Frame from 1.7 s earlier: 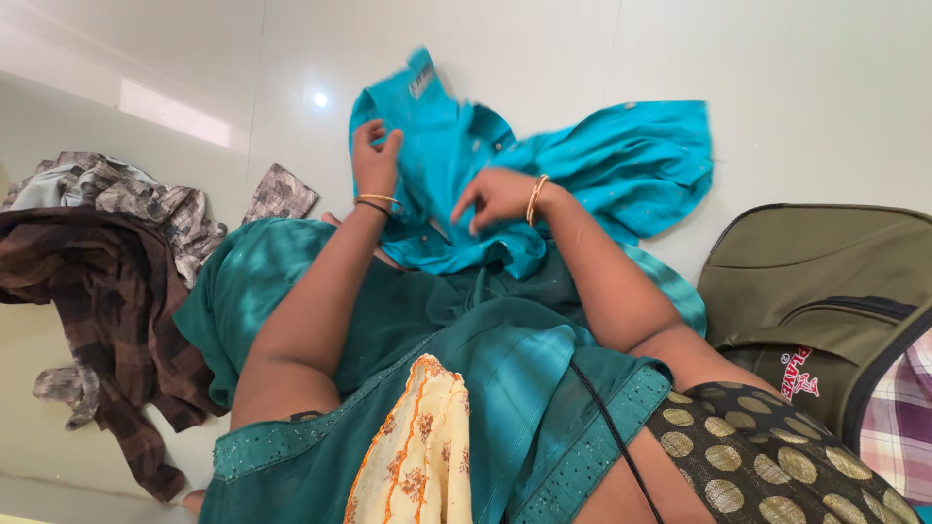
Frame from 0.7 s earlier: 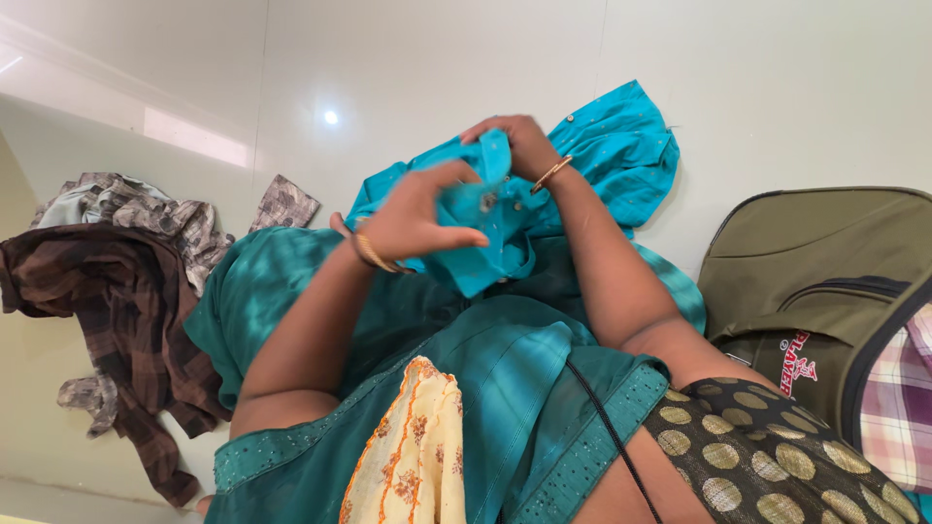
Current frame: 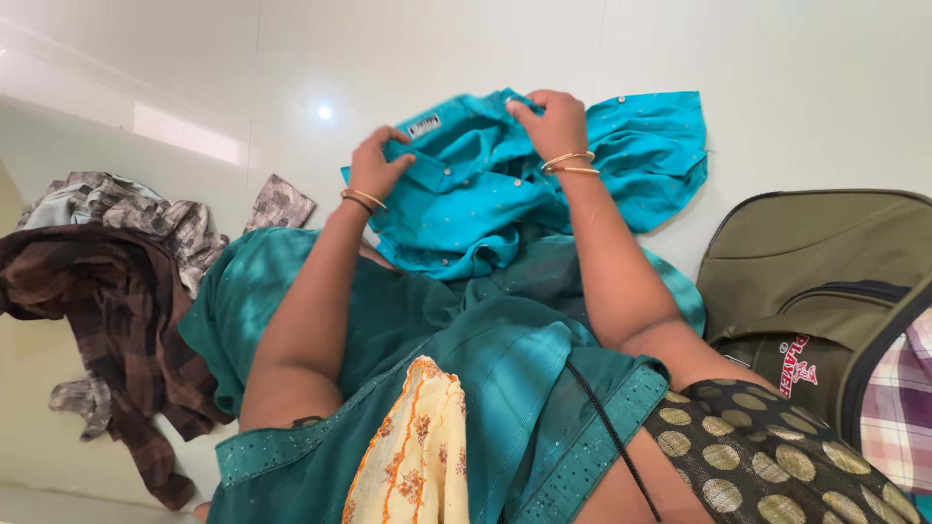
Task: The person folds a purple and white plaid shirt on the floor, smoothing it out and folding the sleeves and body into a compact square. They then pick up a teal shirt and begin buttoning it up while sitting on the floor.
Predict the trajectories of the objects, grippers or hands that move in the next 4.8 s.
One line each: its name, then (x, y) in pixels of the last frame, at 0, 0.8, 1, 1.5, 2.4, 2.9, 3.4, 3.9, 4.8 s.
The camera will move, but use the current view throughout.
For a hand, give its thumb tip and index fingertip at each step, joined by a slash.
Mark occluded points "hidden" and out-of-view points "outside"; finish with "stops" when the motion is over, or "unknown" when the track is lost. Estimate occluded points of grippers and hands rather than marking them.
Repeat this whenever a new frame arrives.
left hand: (412, 157)/(403, 139) (424, 178)/(412, 163) (435, 176)/(421, 169) (426, 152)/(415, 152) (461, 112)/(462, 117) (465, 117)/(461, 121) (462, 120)/(461, 123) (465, 125)/(464, 121) (470, 125)/(465, 129)
right hand: (513, 102)/(530, 109) (511, 116)/(518, 113) (501, 125)/(507, 117) (502, 123)/(505, 112) (477, 116)/(476, 112) (477, 118)/(474, 119) (481, 119)/(474, 123) (475, 130)/(478, 126) (479, 127)/(480, 121)

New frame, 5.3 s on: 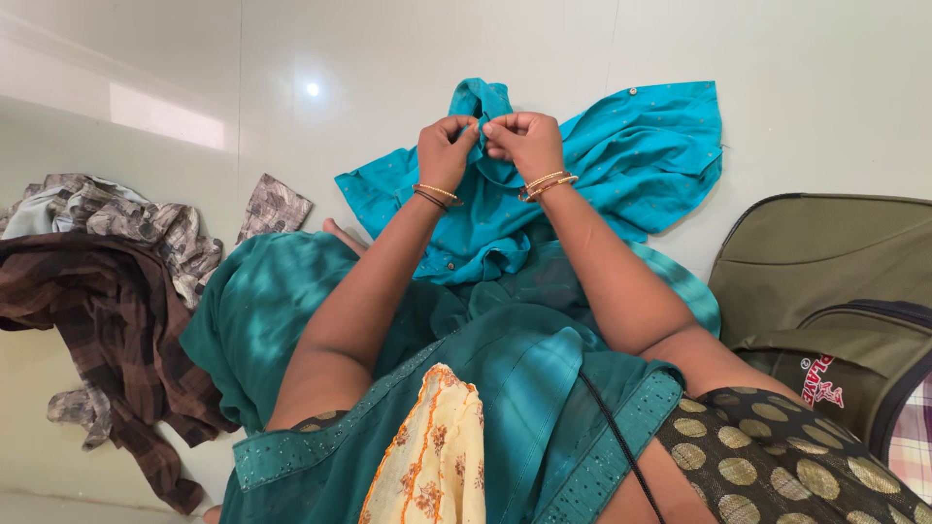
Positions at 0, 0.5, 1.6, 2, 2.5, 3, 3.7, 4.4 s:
right hand: (489, 126)/(489, 126) (485, 132)/(485, 131) (483, 134)/(495, 113) (486, 133)/(506, 112) stops

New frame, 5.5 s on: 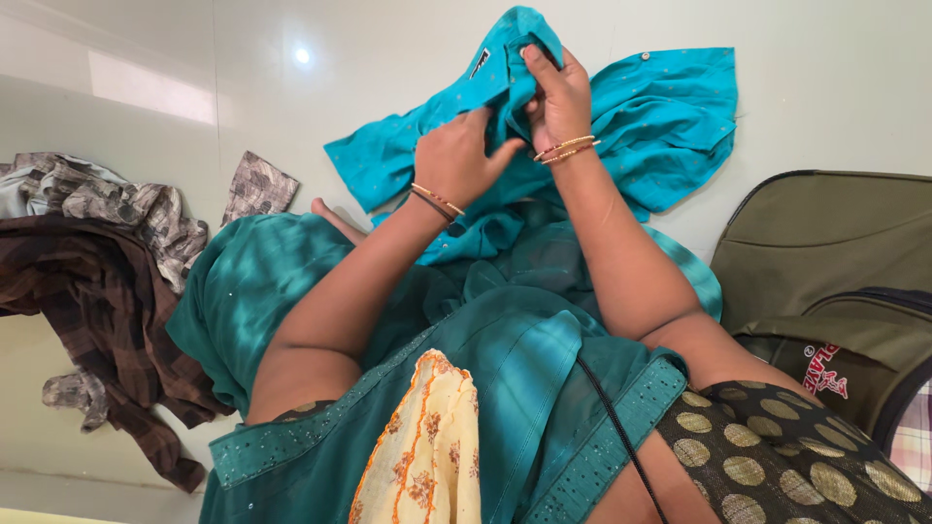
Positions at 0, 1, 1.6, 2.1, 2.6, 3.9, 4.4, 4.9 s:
teal button-up shirt: (513, 146) (497, 152) stops
left hand: (514, 143)/(488, 128) (450, 91)/(456, 93) (469, 93)/(451, 118) (465, 94)/(446, 122) (468, 97)/(453, 121) (470, 108)/(460, 120) (475, 109)/(455, 125) (471, 102)/(470, 118)
right hand: (531, 49)/(529, 42) (496, 91)/(502, 82) (479, 99)/(488, 101) (477, 101)/(484, 100) (476, 102)/(483, 101) (480, 105)/(482, 101) (481, 112)/(481, 97) (478, 115)/(487, 79)

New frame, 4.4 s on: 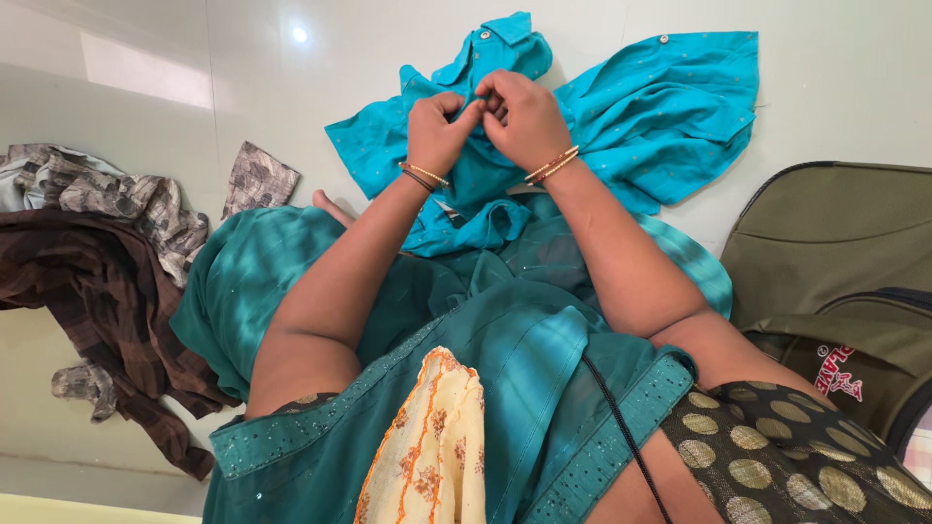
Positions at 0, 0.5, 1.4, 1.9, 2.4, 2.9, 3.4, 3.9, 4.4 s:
teal button-up shirt: (495, 157) (495, 153) (499, 149) (514, 138) (503, 148) (502, 141) (480, 130) (497, 105) (503, 114)
left hand: (478, 106)/(458, 122) (474, 99)/(473, 115) (469, 96)/(468, 109) (489, 108)/(478, 107) (492, 109)/(473, 116) (479, 97)/(473, 103) (432, 64)/(430, 56) (416, 51)/(412, 45) (403, 54)/(405, 30)
right hand: (484, 110)/(484, 94) (481, 112)/(490, 75) (482, 90)/(492, 74) (501, 78)/(511, 78) (492, 94)/(490, 87) (527, 89)/(518, 74) (503, 128)/(498, 114) (560, 51)/(560, 46) (570, 66)/(567, 61)

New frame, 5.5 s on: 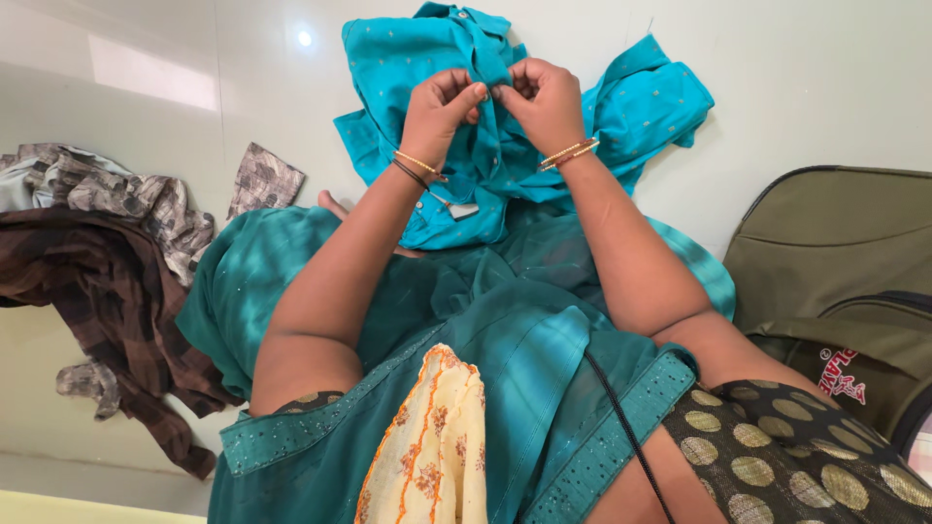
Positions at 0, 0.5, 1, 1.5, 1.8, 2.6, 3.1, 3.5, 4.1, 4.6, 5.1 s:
left hand: (482, 87)/(481, 91) (471, 84)/(463, 88) (476, 86)/(472, 94) (482, 90)/(472, 104) (480, 92)/(470, 108) (483, 96)/(472, 112) (489, 99)/(479, 105) (487, 93)/(482, 108) (475, 83)/(481, 103) (478, 87)/(473, 103) (505, 112)/(474, 94)
right hand: (496, 88)/(502, 87) (500, 75)/(513, 87) (489, 90)/(490, 92) (492, 88)/(493, 92) (493, 93)/(495, 91) (495, 97)/(496, 98) (491, 99)/(501, 95) (486, 107)/(500, 95) (486, 108)/(493, 97) (490, 95)/(490, 101) (501, 82)/(510, 89)

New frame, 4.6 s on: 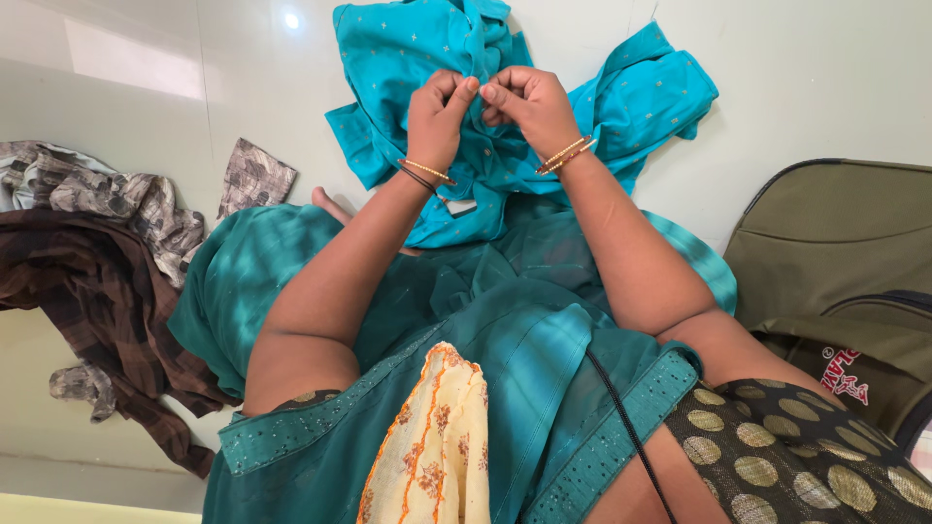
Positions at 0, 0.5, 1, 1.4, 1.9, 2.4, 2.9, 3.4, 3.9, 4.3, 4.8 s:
left hand: (474, 82)/(469, 98) (502, 107)/(470, 89) (486, 99)/(484, 100) (467, 84)/(473, 80) (479, 89)/(475, 86) (479, 94)/(484, 92) (478, 94)/(482, 102) (470, 88)/(481, 97) (480, 95)/(482, 96) (474, 90)/(477, 92) (467, 87)/(469, 97)
right hand: (487, 90)/(487, 96) (498, 76)/(507, 84) (506, 76)/(505, 60) (486, 97)/(493, 89) (502, 77)/(511, 84) (499, 80)/(512, 87) (505, 79)/(510, 70) (518, 67)/(537, 41) (505, 87)/(495, 86) (504, 87)/(493, 89) (471, 118)/(493, 99)

